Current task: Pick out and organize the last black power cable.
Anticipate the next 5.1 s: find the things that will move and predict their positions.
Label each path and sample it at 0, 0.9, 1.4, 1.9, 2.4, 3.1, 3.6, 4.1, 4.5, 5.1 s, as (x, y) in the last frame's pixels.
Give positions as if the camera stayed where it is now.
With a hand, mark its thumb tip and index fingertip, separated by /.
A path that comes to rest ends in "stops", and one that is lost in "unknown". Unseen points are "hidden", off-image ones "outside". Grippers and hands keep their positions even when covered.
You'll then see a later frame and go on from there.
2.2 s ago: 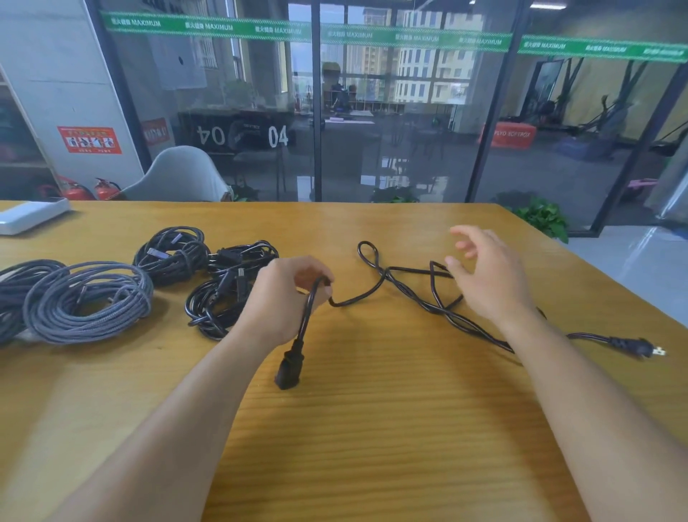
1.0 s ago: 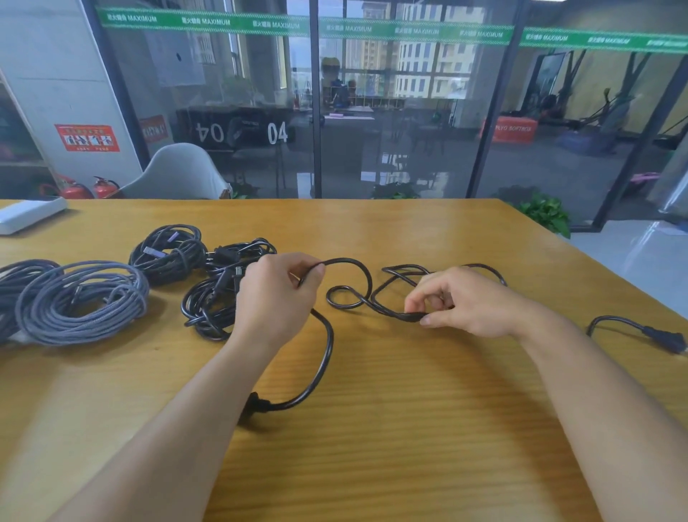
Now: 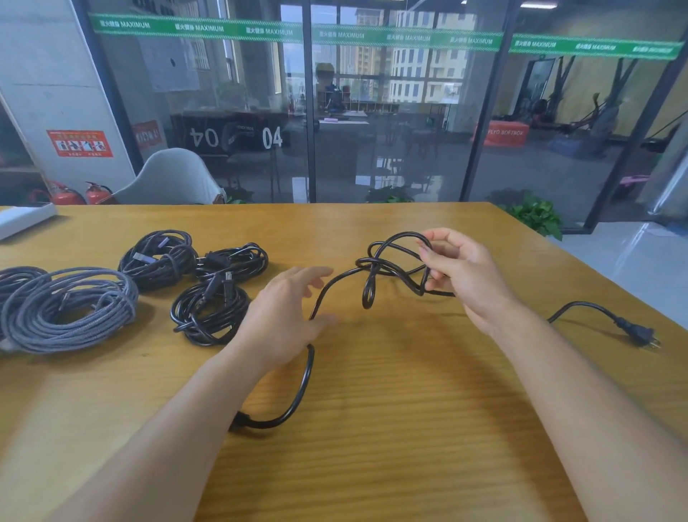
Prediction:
black power cable: (385, 266) (367, 264) (372, 294) (371, 296) (376, 297) (383, 292) (382, 311) (394, 262) (402, 298) (386, 296)
left hand: (338, 313)/(331, 267) (321, 280)/(316, 258) (330, 306)/(328, 288) (335, 265)/(349, 295) (323, 280)/(334, 294) (292, 293)/(308, 274) (295, 291)/(309, 274) (283, 285)/(302, 262) (252, 272)/(267, 246) (325, 283)/(317, 289)
right hand: (417, 251)/(415, 241) (409, 265)/(401, 258) (381, 299)/(361, 280) (368, 310)/(363, 299) (375, 302)/(368, 299) (394, 308)/(394, 285) (382, 311)/(368, 298) (413, 256)/(405, 252) (413, 305)/(408, 296) (400, 290)/(391, 274)

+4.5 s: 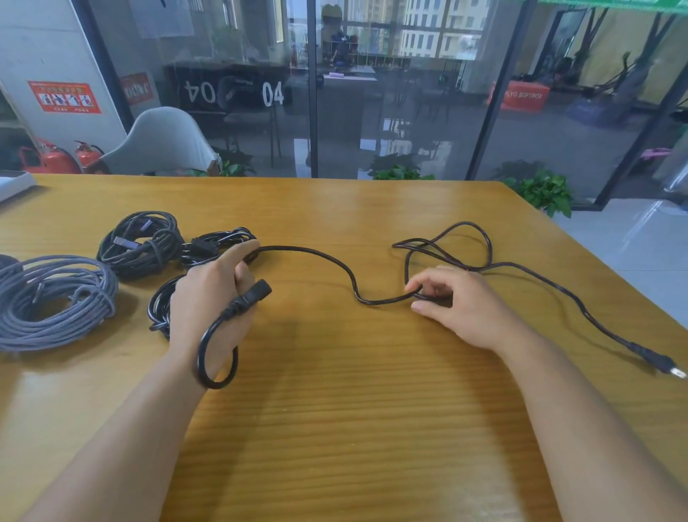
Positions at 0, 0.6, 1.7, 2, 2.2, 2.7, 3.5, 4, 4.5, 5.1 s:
black power cable: (400, 298) (383, 299) (375, 305) (360, 299) (355, 301) (364, 292) (351, 265) (353, 279) (339, 274) (353, 291)
left hand: (238, 266)/(255, 238) (317, 284)/(309, 287) (333, 318)/(329, 298) (336, 326)/(334, 307) (333, 326)/(322, 321) (314, 307)/(318, 309) (369, 318)/(364, 301) (362, 324)/(351, 339) (373, 339)/(389, 286) (355, 330)/(379, 335)
right hand: (412, 303)/(407, 295) (398, 294)/(389, 276) (427, 293)/(430, 300) (393, 290)/(390, 293) (379, 299)/(374, 302) (411, 260)/(411, 272) (399, 261)/(398, 276) (445, 256)/(436, 274) (392, 271)/(386, 287) (433, 266)/(435, 282)

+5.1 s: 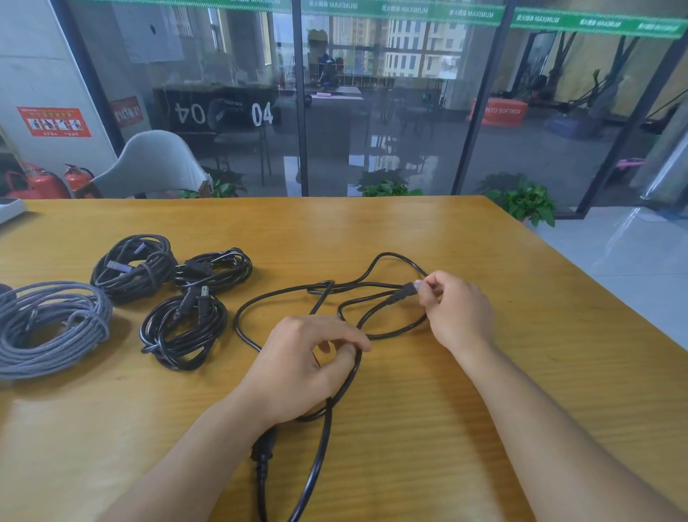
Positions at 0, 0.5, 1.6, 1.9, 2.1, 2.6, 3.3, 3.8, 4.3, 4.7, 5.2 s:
black power cable: (344, 307) (334, 280) (327, 314) (390, 288) (393, 278) (386, 286) (362, 292) (370, 310) (447, 312) (391, 303) (425, 324)
left hand: (346, 345)/(369, 349) (374, 352)/(371, 301) (306, 316)/(319, 302) (314, 316)/(317, 309) (316, 318)/(318, 312) (325, 289)/(338, 338) (282, 260)/(336, 287) (294, 263)/(322, 304) (332, 294)/(360, 313) (292, 276)/(326, 286) (290, 268)/(315, 294)
right hand: (420, 280)/(423, 295) (379, 276)/(372, 275) (326, 362)/(316, 351) (380, 313)/(377, 293) (352, 315)/(367, 320) (324, 319)/(324, 329) (306, 358)/(323, 378) (366, 311)/(382, 309) (365, 292)/(343, 296) (357, 301)/(365, 311) (315, 346)/(316, 368)

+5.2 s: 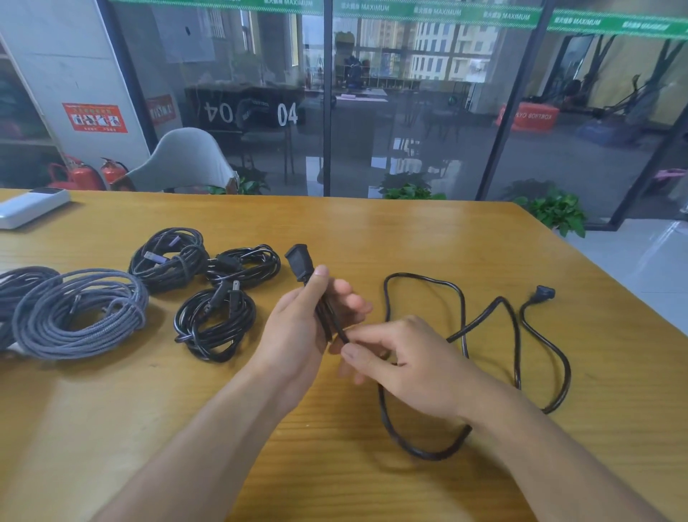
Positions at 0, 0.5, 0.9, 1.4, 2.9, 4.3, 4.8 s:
black power cable: (462, 332) (415, 328) (412, 352) (447, 400) (426, 357) (445, 372) (425, 408)
left hand: (324, 267)/(348, 294) (296, 248)/(277, 291) (308, 251)/(282, 297) (392, 317)/(388, 365) (282, 244)/(305, 278) (369, 300)/(388, 334) (320, 264)/(351, 269)
right hand: (347, 346)/(346, 369) (390, 336)/(388, 315) (400, 336)/(397, 345) (403, 275)/(423, 298) (389, 302)/(387, 301) (384, 290)/(376, 290) (343, 324)/(344, 355)

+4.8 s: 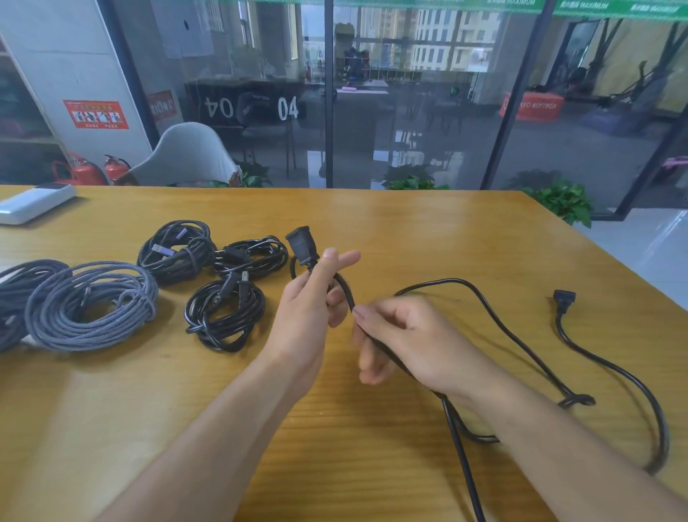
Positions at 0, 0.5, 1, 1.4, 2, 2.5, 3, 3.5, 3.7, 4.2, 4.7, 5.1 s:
black power cable: (441, 394) (447, 418) (431, 420) (452, 387) (488, 366) (460, 357) (441, 379) (401, 413) (399, 388) (430, 376) (457, 415) (452, 436)
left hand: (331, 251)/(362, 256) (337, 250)/(382, 278) (310, 239)/(329, 267) (318, 239)/(286, 278) (373, 295)/(338, 323) (386, 296)/(383, 335) (325, 261)/(344, 292) (317, 239)/(338, 273) (307, 235)/(306, 273) (305, 244)/(303, 287) (308, 251)/(308, 292) (337, 264)/(336, 306)
right hand: (356, 311)/(357, 343) (350, 314)/(346, 350) (344, 347)/(339, 384) (401, 375)/(415, 382) (395, 299)/(433, 319) (410, 279)/(382, 276) (381, 315)/(383, 321) (341, 367)/(344, 391) (352, 345)/(373, 373) (452, 270)/(444, 275) (443, 338)/(465, 336) (446, 328)/(476, 338)

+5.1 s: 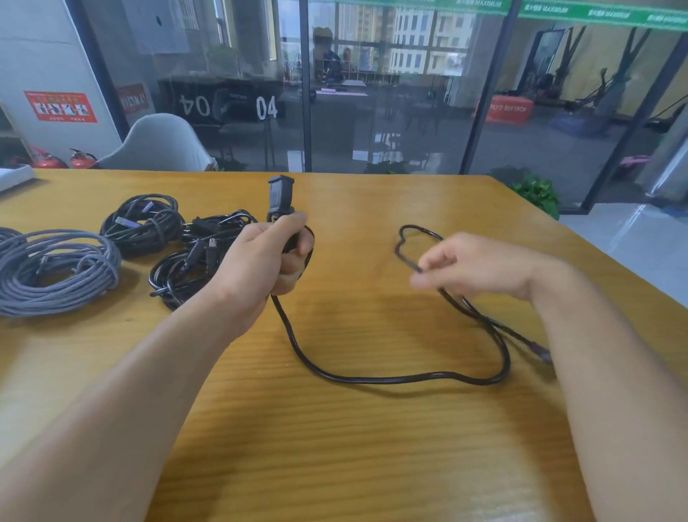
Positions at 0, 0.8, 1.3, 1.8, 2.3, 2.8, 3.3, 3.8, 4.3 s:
black power cable: (414, 378) (386, 369) (337, 314) (361, 250) (352, 264) (284, 286) (320, 261) (331, 257) (362, 256)
left hand: (302, 219)/(300, 256) (303, 210)/(301, 248) (259, 167)/(251, 205) (352, 232)/(331, 273) (333, 205)/(331, 257) (263, 207)/(288, 232) (303, 202)/(283, 237) (299, 206)/(271, 243) (372, 272)/(372, 321)
right hand: (409, 282)/(438, 291) (351, 258)/(346, 282) (351, 326)/(372, 347) (365, 223)/(408, 246) (340, 233)/(327, 215) (297, 307)/(266, 276) (325, 297)/(375, 306) (389, 258)/(400, 280) (386, 218)/(390, 244)

